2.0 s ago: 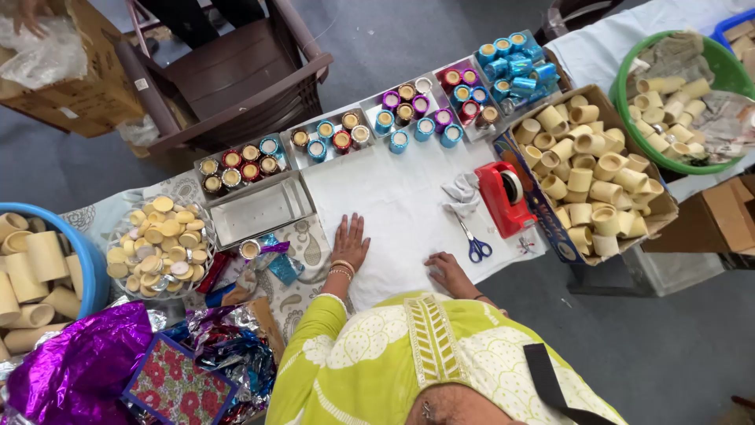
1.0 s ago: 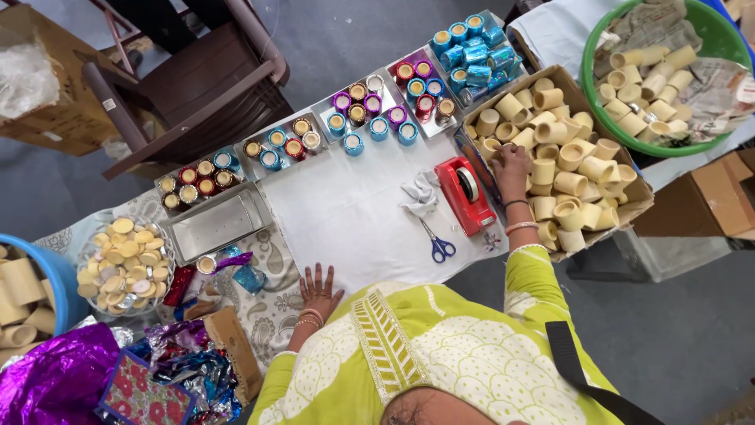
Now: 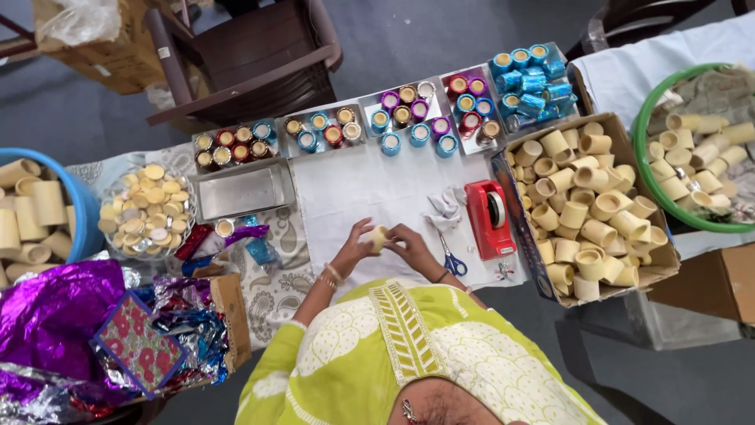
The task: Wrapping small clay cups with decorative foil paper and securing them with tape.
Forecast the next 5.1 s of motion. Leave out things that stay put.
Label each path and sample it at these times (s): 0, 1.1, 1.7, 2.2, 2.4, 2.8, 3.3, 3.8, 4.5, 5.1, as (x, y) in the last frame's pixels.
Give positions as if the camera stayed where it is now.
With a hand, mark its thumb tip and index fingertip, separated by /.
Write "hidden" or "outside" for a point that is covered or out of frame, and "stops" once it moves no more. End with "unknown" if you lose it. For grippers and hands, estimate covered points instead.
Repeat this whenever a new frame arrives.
small beige clay cup: (379, 238) (359, 236) (359, 230) (363, 219) (368, 216) (367, 211) (365, 206) (356, 216) (356, 216) hidden
crumpled white cloth: (444, 209) (368, 218) (373, 229) (356, 217) (366, 197) (389, 231) (444, 212) (444, 225) stops
blue foil strip: (260, 249) (260, 249) (260, 249) (260, 249) (260, 249) (260, 249) (260, 249) (260, 249) (260, 249) (242, 215)
left hand: (372, 241)/(370, 220) (359, 216)/(366, 228) (360, 215)/(366, 219) (357, 224)/(366, 214) (380, 223)/(370, 202) (384, 221)/(370, 199) (375, 213)/(368, 193) (330, 260)/(324, 248) (255, 287)/(244, 273) (260, 260)/(260, 256)
right hand: (386, 244)/(387, 234) (379, 246)/(363, 237) (373, 234)/(370, 224) (360, 234)/(349, 216) (382, 212)/(378, 200) (394, 221)/(384, 226) (453, 206)/(462, 188) (442, 224)/(452, 206) (342, 247)/(336, 245) (246, 221)/(227, 203)

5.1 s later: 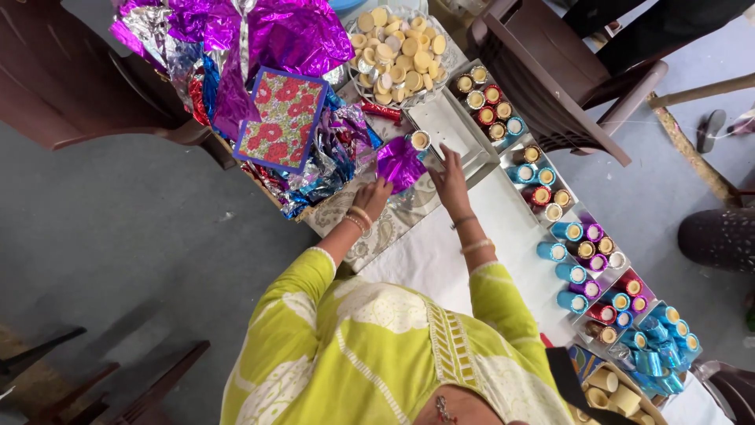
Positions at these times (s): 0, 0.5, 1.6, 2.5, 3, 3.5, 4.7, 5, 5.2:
small beige clay cup: hidden hidden hidden hidden hidden hidden (491, 277) (508, 282) (485, 268)
purple and silver foil sheet: (400, 164) (389, 186) (459, 258) (463, 267) (459, 260) (456, 256) (451, 245) (461, 260) (461, 259)
blue foil strip: (426, 157) (409, 163) (430, 197) stops
left hand: (383, 190)/(387, 188) (375, 212)/(378, 211) (453, 235)/(446, 234) (449, 249)/(459, 233) (447, 231)/(444, 227) (426, 218)/(429, 211) (433, 250)/(447, 240) (438, 263)/(457, 250) (440, 263)/(459, 248)
right hand: (430, 169)/(441, 145) (409, 157)/(423, 134) (495, 269)/(493, 268) (501, 275)/(499, 274) (501, 274)/(498, 273) (501, 269)/(498, 271) (474, 276)/(490, 267) (495, 284)/(507, 274) (471, 271)/(490, 257)

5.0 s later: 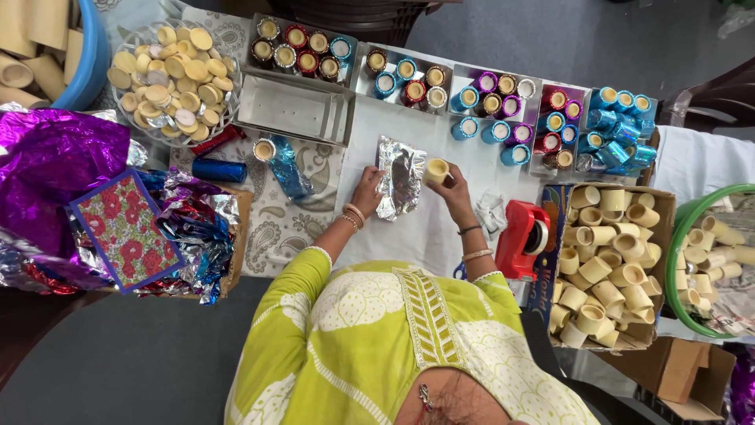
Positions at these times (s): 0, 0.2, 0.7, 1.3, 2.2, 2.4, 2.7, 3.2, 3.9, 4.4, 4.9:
small beige clay cup: (436, 171) (408, 175) (401, 178) (402, 177) (404, 178) (402, 178) (404, 179) (407, 181) stops
left hand: (382, 194)/(387, 172) (383, 194)/(387, 170) (385, 191)/(385, 169) (377, 198)/(394, 190) (396, 173)/(388, 169) (394, 172)/(387, 167) (392, 166)/(386, 165) (397, 187)/(404, 178) (391, 189)/(409, 178) stops
right hand: (429, 181)/(435, 163) (403, 185)/(409, 161) (403, 191)/(403, 170) (404, 189)/(402, 168) (405, 188)/(409, 168) (405, 180)/(409, 169) (405, 179)/(409, 170) (405, 180)/(407, 166) (409, 171)/(410, 168) (415, 181)/(420, 170) (432, 168)/(432, 164)

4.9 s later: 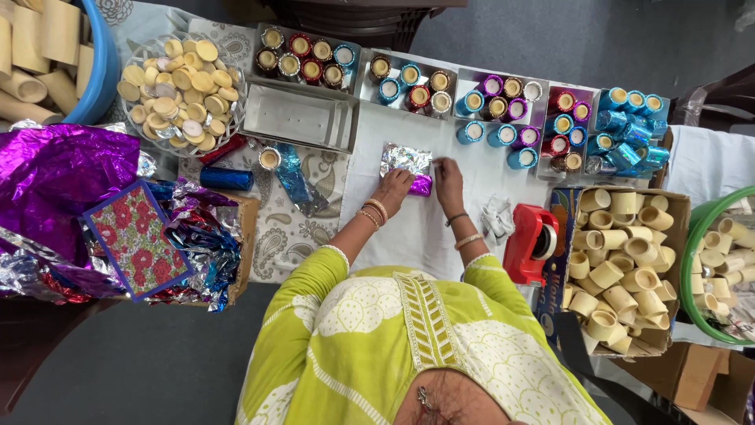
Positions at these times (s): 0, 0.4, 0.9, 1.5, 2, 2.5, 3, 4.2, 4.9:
small beige clay cup: (414, 184) (414, 185) (413, 186) (412, 183) (407, 184) (408, 183) (402, 180) stops
purple and silver foil sheet: (407, 168) (405, 167) (408, 176) (406, 176) (407, 184) (409, 183) (401, 178) stops
left hand: (399, 190)/(414, 178) (399, 191)/(415, 174) (400, 190)/(416, 177) (395, 184)/(409, 170) (398, 181)/(407, 161) (403, 182)/(405, 177) (386, 187)/(389, 183) (385, 182)/(378, 165) (388, 183)/(386, 165)
right hand: (438, 166)/(438, 162) (408, 153)/(405, 136) (411, 167)/(411, 161) (412, 168)/(412, 168) (409, 181)/(409, 178) (413, 200)/(412, 178) (414, 194)/(408, 181) stops

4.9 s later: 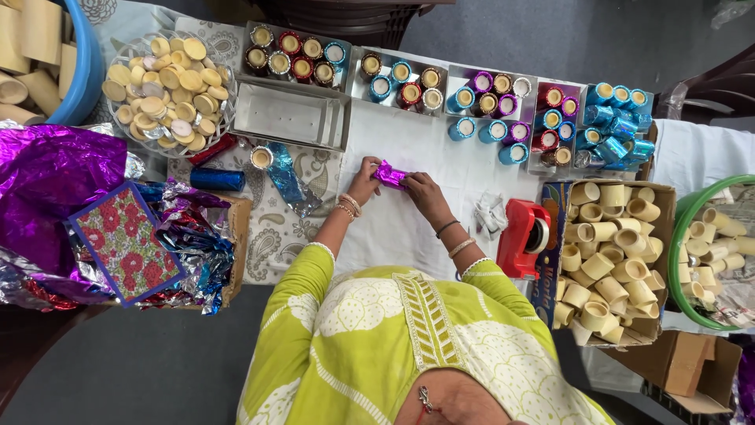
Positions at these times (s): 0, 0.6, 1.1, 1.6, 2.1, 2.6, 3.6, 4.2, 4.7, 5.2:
left hand: (381, 180)/(379, 162) (385, 176)/(383, 164) (385, 181)/(383, 172) (386, 174)/(385, 164) (387, 178)/(390, 175) (381, 186)/(385, 170) (387, 177)/(382, 171) (392, 179)/(396, 164) (388, 186)/(392, 183) (397, 179)/(397, 176)

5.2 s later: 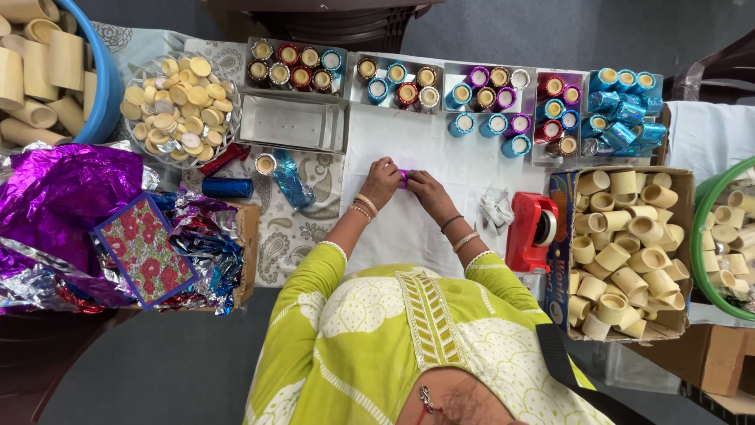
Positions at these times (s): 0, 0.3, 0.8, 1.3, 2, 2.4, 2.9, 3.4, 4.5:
piece of clear tape: hidden hidden hidden hidden (536, 236) (540, 248) (536, 263) (519, 280) (405, 182)
right hand: (411, 190)/(404, 184) (415, 192)/(408, 184) (454, 212)/(455, 202) (560, 236)/(562, 235) (537, 239)/(541, 240) (541, 249)/(549, 248) (537, 264)/(539, 264) (507, 283)/(508, 280) (403, 183)/(405, 181)

